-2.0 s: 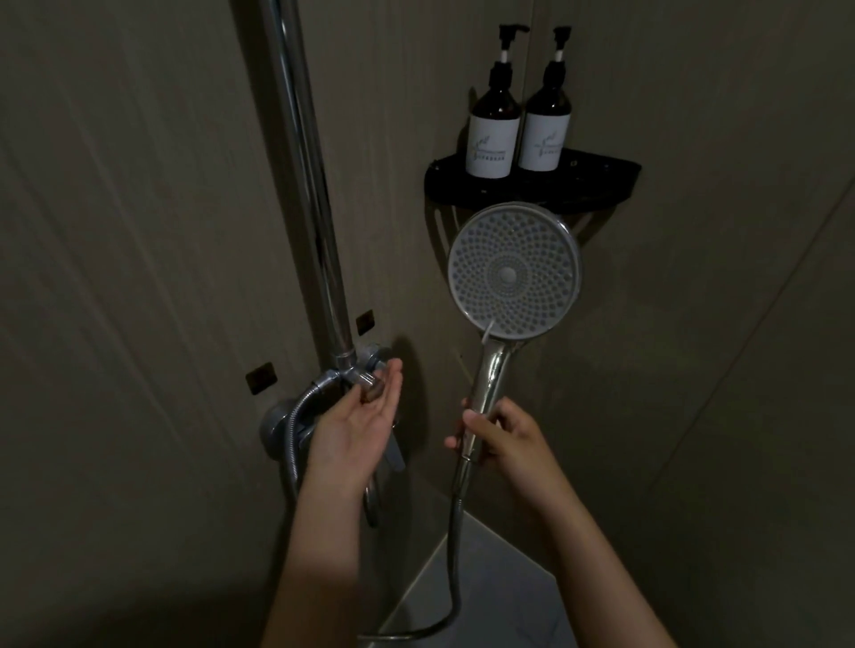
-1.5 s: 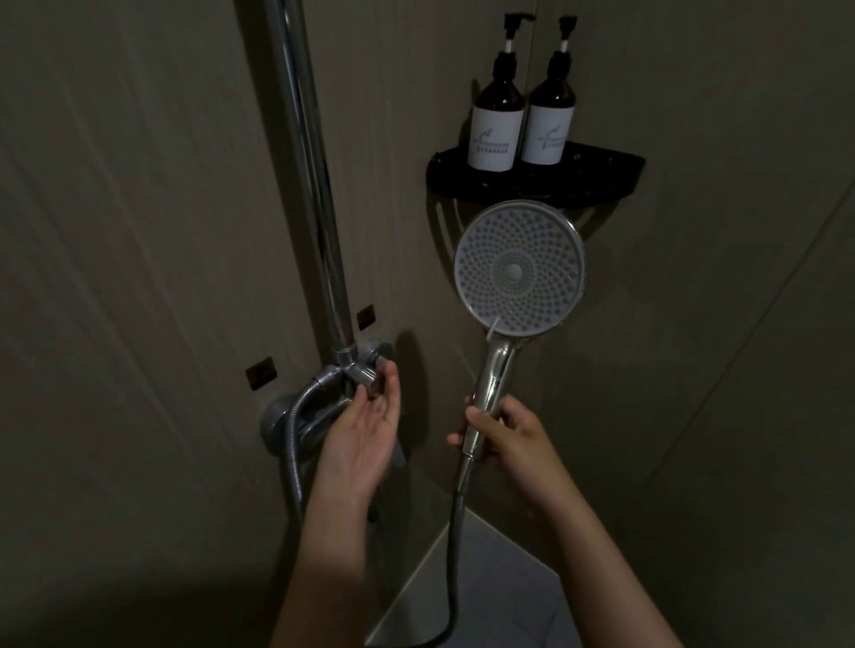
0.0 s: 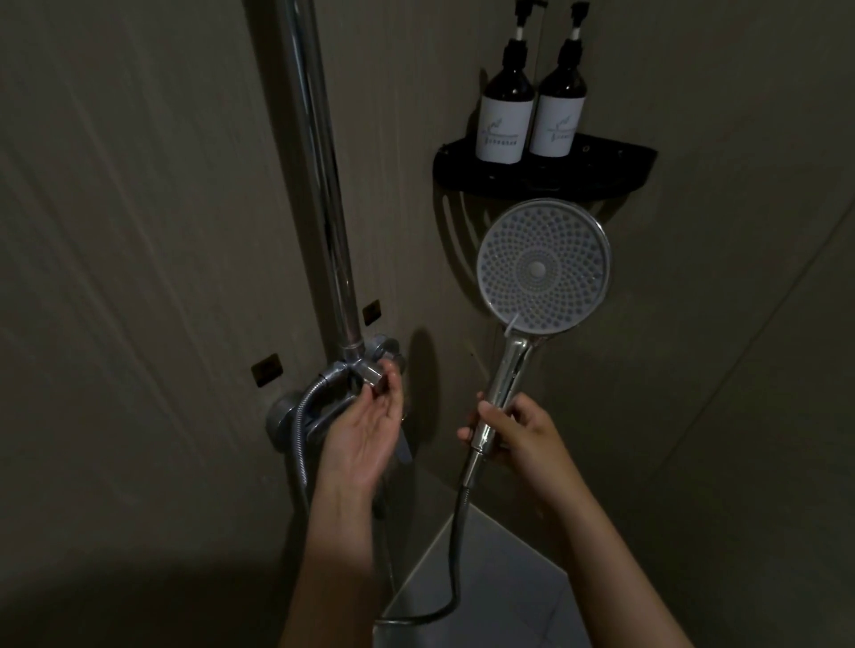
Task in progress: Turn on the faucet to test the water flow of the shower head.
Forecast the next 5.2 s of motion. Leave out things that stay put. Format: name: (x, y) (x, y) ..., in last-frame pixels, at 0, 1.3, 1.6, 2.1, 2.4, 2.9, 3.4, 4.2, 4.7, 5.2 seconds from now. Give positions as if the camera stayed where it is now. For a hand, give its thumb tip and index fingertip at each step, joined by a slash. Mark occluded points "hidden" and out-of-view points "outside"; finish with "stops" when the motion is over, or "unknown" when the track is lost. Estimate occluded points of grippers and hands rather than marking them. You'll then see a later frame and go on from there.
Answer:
chrome handheld shower head: (534, 294) (538, 330) (567, 352) (653, 383) (674, 392) (671, 396) (677, 415) (686, 414) (666, 419) (621, 417)
white toothbrush: hidden (518, 420) (550, 442) (634, 500) (657, 513) (661, 518) (657, 536) (662, 537) (647, 542) (633, 546)
left hand: (377, 382)/(397, 362) (358, 414)/(370, 404) (376, 444)/(391, 449) (401, 458)/(405, 454) (407, 461)/(412, 449) (411, 459)/(411, 442) (408, 471)/(409, 460) (429, 470)/(449, 464) (428, 482)/(452, 475) (410, 541)/(439, 518)
right hand: (478, 404)/(480, 410) (492, 436)/(511, 454) (521, 462)/(533, 474) (591, 480)/(603, 494) (612, 492)/(624, 507) (612, 497)/(633, 521) (609, 508)/(622, 530) (611, 512)/(630, 538) (595, 516)/(624, 546) (581, 536)/(606, 553)

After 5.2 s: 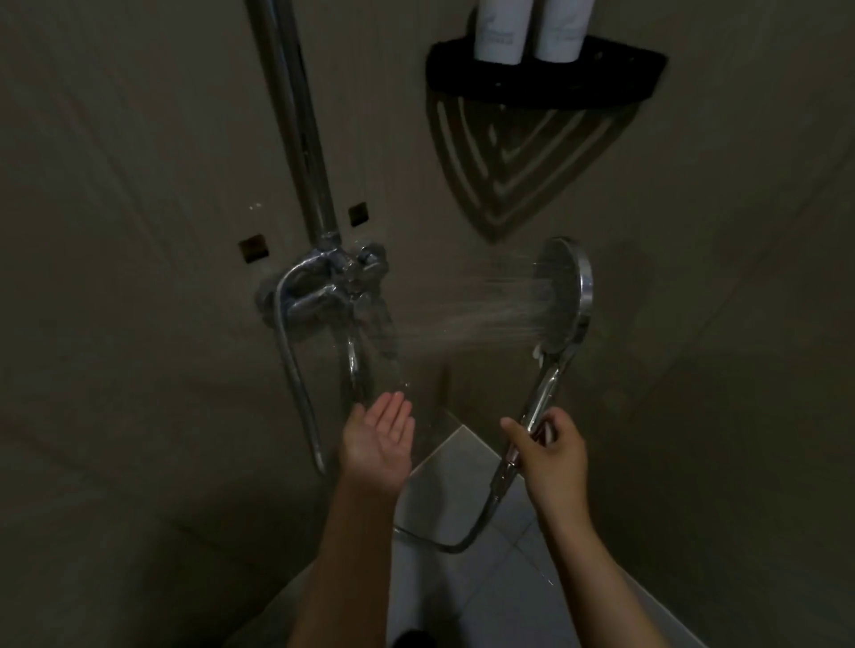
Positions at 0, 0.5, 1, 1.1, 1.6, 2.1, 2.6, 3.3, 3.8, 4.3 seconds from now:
chrome handheld shower head: (562, 322) (527, 344) (514, 338) (516, 336) (515, 355) (529, 355) (613, 335) (836, 394) (852, 450) (754, 422)
white toothbrush: (548, 430) (536, 453) (517, 454) (518, 453) (515, 468) (522, 466) (601, 448) (786, 495) hidden hidden
left hand: (363, 404)/(395, 396) (350, 474)/(383, 451) (358, 506)/(364, 490) (334, 481)/(355, 455) (306, 480)/(325, 456) (293, 471)/(322, 444) (377, 410)/(408, 386) (511, 352)/(540, 345) (468, 358)/(487, 353) (383, 372)/(393, 358)
right hand: (506, 418)/(523, 432) (488, 452)/(511, 458) (470, 448)/(494, 459) (471, 446)/(495, 460) (472, 459)/(486, 467) (481, 457)/(495, 463) (554, 435)/(571, 445) (724, 461)/(749, 482) (714, 501)/(743, 533) (637, 478)/(665, 509)

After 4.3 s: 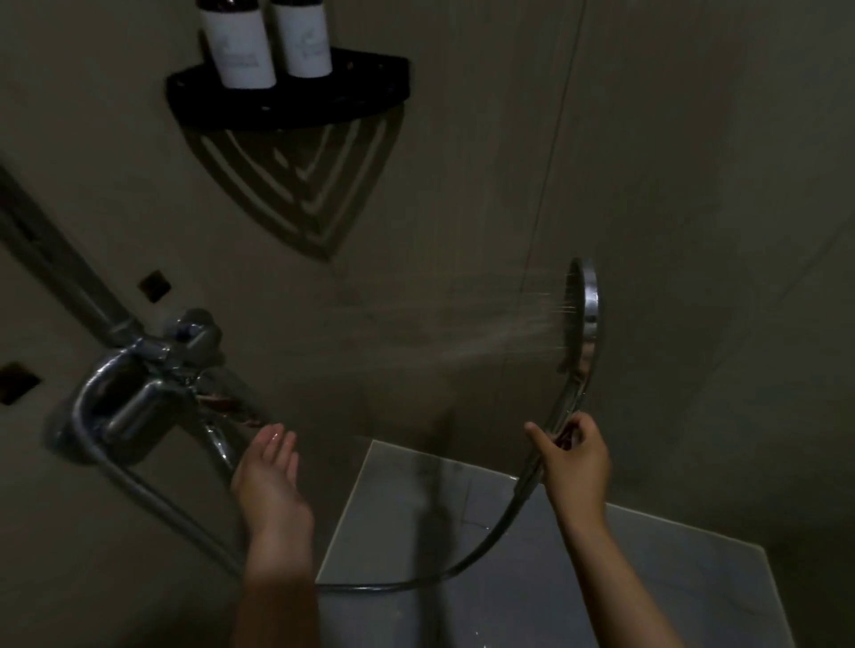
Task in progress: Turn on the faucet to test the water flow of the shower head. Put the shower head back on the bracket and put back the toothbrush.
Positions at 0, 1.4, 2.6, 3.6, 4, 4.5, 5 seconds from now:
chrome handheld shower head: (583, 339) (468, 318) (411, 314) (421, 310) (427, 303) (444, 301) (456, 236)
white toothbrush: hidden (480, 380) (430, 361) (445, 355) (453, 349) (478, 377) (506, 318)
left hand: (264, 446)/(269, 425) (260, 424)/(267, 411) (256, 430)/(260, 409) (249, 427)/(262, 411) (289, 414)/(288, 401) (459, 427)/(467, 407) (493, 363)/(505, 349)
right hand: (528, 422)/(556, 437) (437, 405)/(460, 412) (394, 396)/(413, 400) (407, 390)/(427, 394) (416, 386)/(433, 386) (445, 388)/(455, 393) (473, 324)/(481, 326)

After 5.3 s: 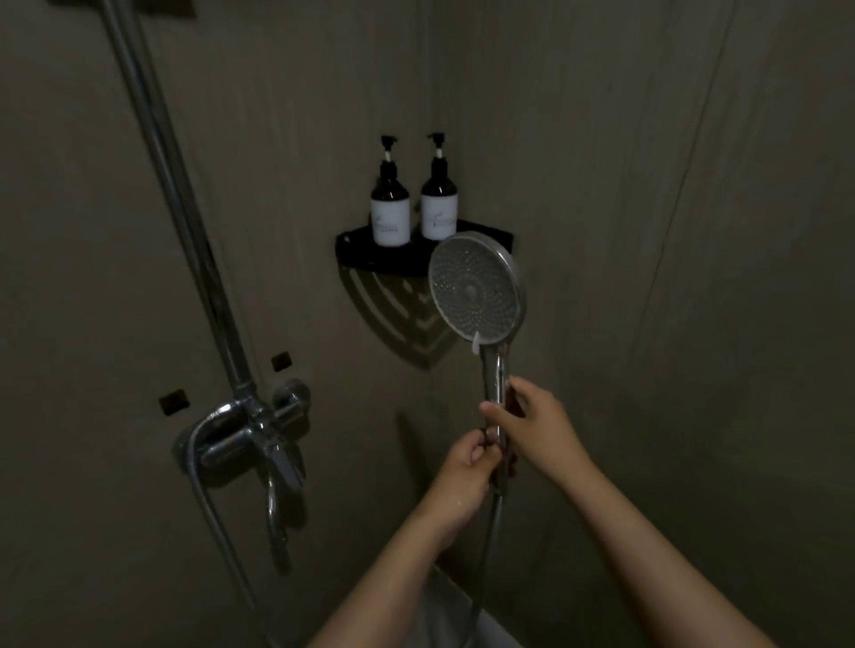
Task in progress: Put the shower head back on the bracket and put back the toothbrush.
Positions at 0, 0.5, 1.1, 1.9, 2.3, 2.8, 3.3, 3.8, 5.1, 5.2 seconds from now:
chrome handheld shower head: (481, 310) (405, 97) outside outside outside outside outside outside outside outside
left hand: (499, 449)/(514, 446) (424, 283)/(432, 282) (316, 58)/(319, 51) outside outside outside outside outside outside outside
right hand: (481, 406)/(493, 411) (402, 226)/(412, 227) outside outside outside outside outside outside outside outside

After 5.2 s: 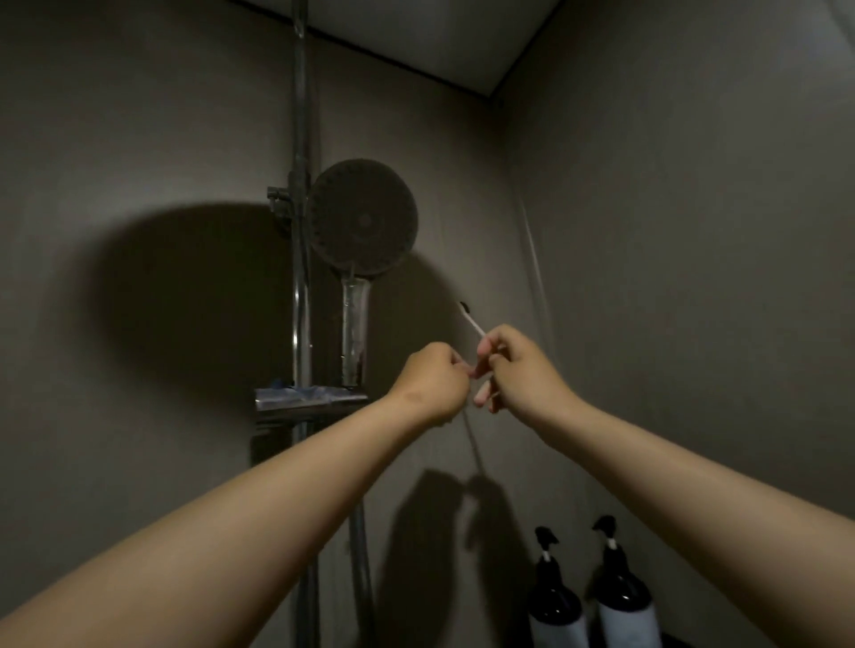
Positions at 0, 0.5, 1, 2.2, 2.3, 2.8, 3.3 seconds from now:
white toothbrush: (481, 333) (562, 499) (678, 603) outside outside outside outside
left hand: (455, 370)/(472, 379) (593, 504)/(610, 527) (722, 617)/(740, 622) outside outside outside outside
right hand: (504, 363)/(483, 355) (585, 530)/(581, 517) (713, 617)/(720, 606) outside outside outside outside

